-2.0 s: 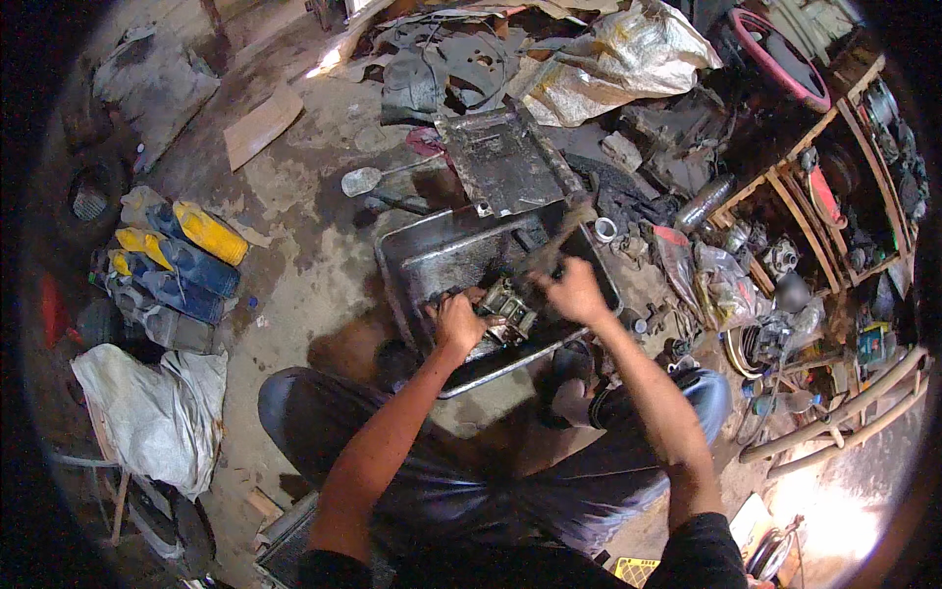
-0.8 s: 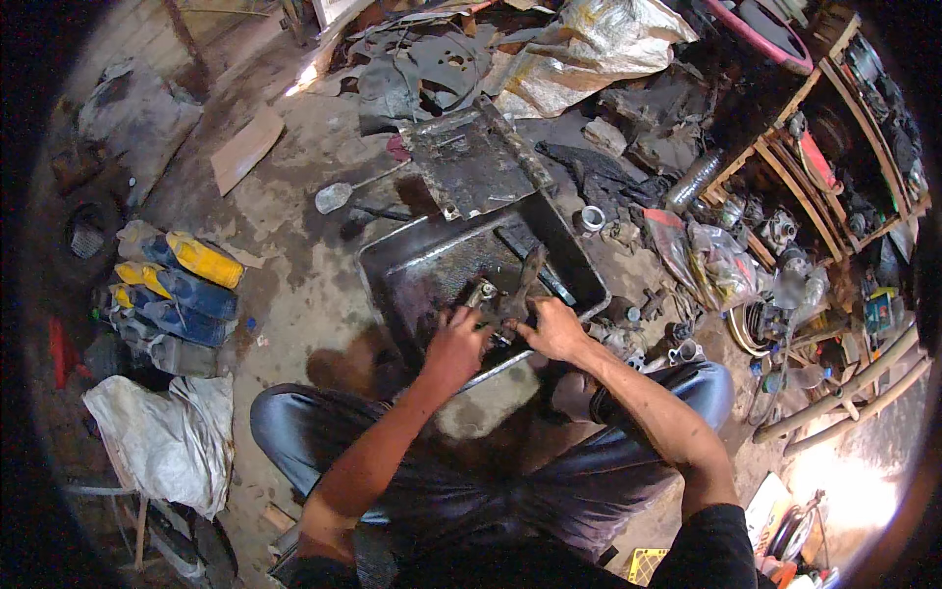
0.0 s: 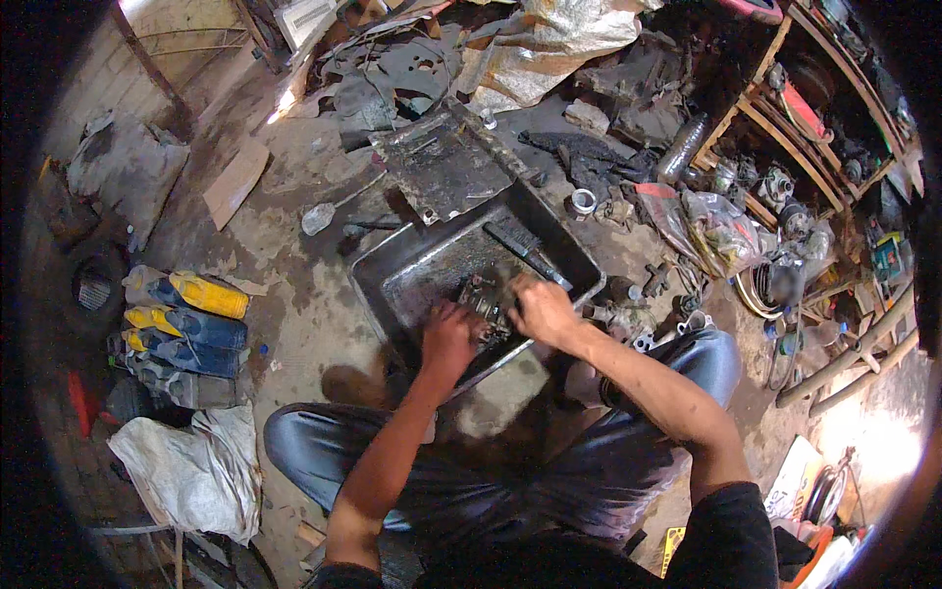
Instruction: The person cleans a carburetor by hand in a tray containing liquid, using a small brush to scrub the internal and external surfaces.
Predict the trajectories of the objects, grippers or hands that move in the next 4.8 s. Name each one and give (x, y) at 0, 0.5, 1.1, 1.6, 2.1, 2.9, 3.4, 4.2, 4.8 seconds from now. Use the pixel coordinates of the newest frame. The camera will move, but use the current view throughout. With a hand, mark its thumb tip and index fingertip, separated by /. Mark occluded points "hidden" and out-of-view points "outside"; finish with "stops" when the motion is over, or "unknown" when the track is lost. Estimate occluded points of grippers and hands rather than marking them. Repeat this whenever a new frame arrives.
small wooden-handled brush: (505, 296) (487, 311) (508, 296) (513, 293) (506, 267) (504, 281) (506, 279) (497, 278) (517, 273)
right hand: (509, 314)/(516, 294) (508, 327)/(506, 309) (518, 310)/(518, 288) (517, 309)/(518, 288) (510, 297)/(518, 279) (508, 293)/(512, 270) (504, 296)/(513, 275) (492, 304)/(505, 289) (504, 300)/(514, 283)

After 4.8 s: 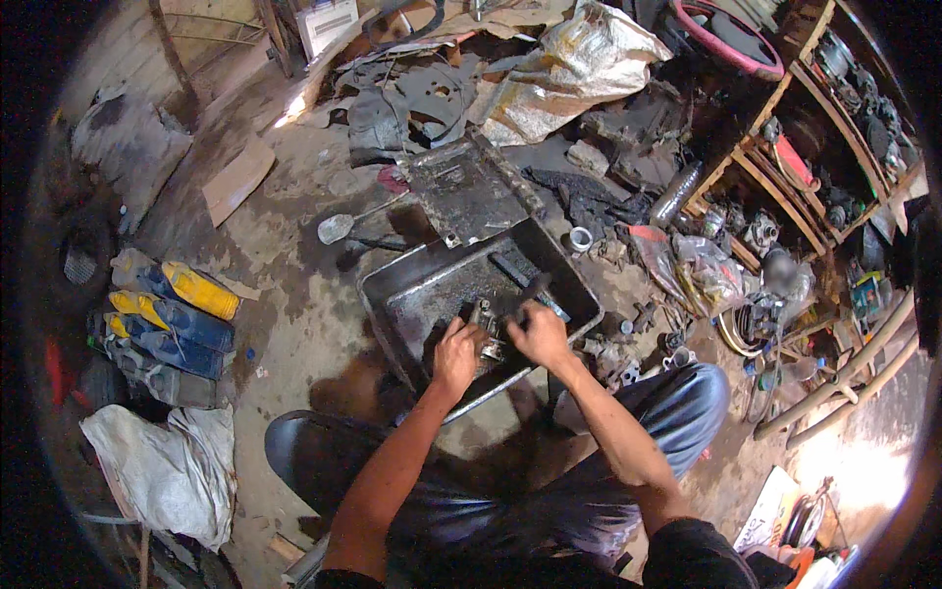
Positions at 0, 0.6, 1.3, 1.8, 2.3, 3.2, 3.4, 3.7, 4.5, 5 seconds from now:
small wooden-handled brush: (524, 299) (532, 285) (538, 302) (519, 303) (495, 324) (508, 305) (500, 292) (509, 277) (476, 319) (504, 320)
left hand: (478, 339)/(485, 335) (480, 339)/(486, 331) (478, 343)/(486, 335) (480, 342)/(486, 338) (485, 341)/(488, 334) (492, 343)/(486, 299) stops
right hand: (510, 323)/(519, 308) (509, 305)/(519, 292) (516, 318)/(529, 311) (506, 334)/(519, 318) (502, 342)/(508, 324) (513, 338)/(520, 322) (512, 329)/(527, 317) (516, 320)/(532, 312) (500, 336)/(497, 313) (508, 338)/(514, 318)

